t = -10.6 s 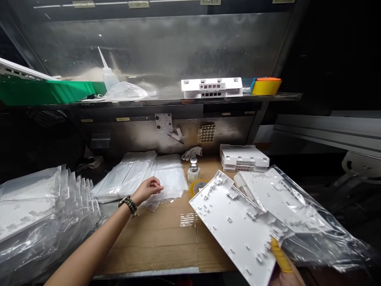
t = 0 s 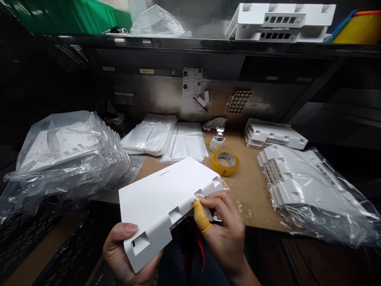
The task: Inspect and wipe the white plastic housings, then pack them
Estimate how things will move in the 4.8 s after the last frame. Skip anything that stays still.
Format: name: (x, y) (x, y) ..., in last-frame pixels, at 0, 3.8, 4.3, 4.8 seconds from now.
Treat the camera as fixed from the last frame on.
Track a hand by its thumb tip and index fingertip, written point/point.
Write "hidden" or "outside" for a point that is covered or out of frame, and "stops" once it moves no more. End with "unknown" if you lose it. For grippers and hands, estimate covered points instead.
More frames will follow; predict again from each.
white plastic router housing: (167, 203) hidden hidden (146, 205)
small white wiping cloth: (197, 199) (170, 230) (170, 227) (180, 217)
right hand: (200, 205)/(197, 207) (177, 236)/(171, 231) (178, 234)/(173, 229) (190, 227)/(187, 219)

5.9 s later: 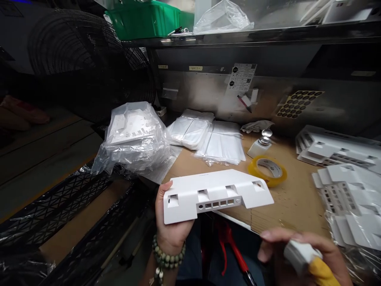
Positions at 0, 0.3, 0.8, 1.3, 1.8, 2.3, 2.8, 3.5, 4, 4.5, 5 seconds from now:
white plastic router housing: (214, 192) (214, 193) (205, 196) (208, 196) (210, 196) (224, 197) (226, 199) (227, 204) (238, 210) (238, 207) (245, 212)
small white wiping cloth: (301, 256) (280, 242) (210, 211) (313, 227) (299, 225) (294, 216) (297, 216) (316, 218) (316, 225) (308, 223) (326, 240)
left hand: (174, 182)/(179, 179) (173, 184)/(178, 179) (177, 192)/(183, 174) (168, 183)/(179, 178) (167, 183)/(183, 180) (168, 195)/(182, 178) (167, 192)/(188, 179) (199, 195)/(196, 186) (218, 214)/(216, 211) (215, 213)/(217, 209) (205, 182)/(221, 183)
right hand: (305, 259)/(294, 247) (277, 247)/(277, 235) (216, 212)/(215, 216) (315, 221)/(322, 225) (302, 222)/(306, 223) (300, 207)/(287, 203) (299, 207)/(287, 206) (315, 220)/(318, 215) (327, 222)/(302, 215) (316, 217)/(298, 214) (329, 228)/(314, 224)

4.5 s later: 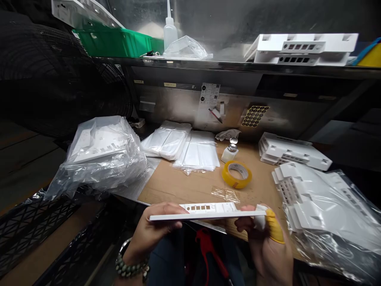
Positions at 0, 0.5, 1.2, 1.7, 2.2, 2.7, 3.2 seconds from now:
white plastic router housing: (206, 212) (214, 216) (189, 198) (184, 193) (175, 197) (182, 207) (192, 208)
small white wiping cloth: (261, 217) (274, 228) (167, 241) (201, 219) (230, 201) (242, 178) (242, 172)
left hand: (183, 222)/(186, 218) (178, 192)/(195, 191) (176, 202)/(173, 175) (159, 201)/(166, 173) (145, 210)/(151, 171) (151, 218)/(158, 179) (169, 217)/(167, 180)
right hand: (265, 210)/(255, 210) (274, 218)/(266, 217) (181, 243)/(170, 237) (213, 228)/(204, 221) (241, 210)/(232, 204) (250, 183)/(246, 177) (247, 178)/(242, 174)

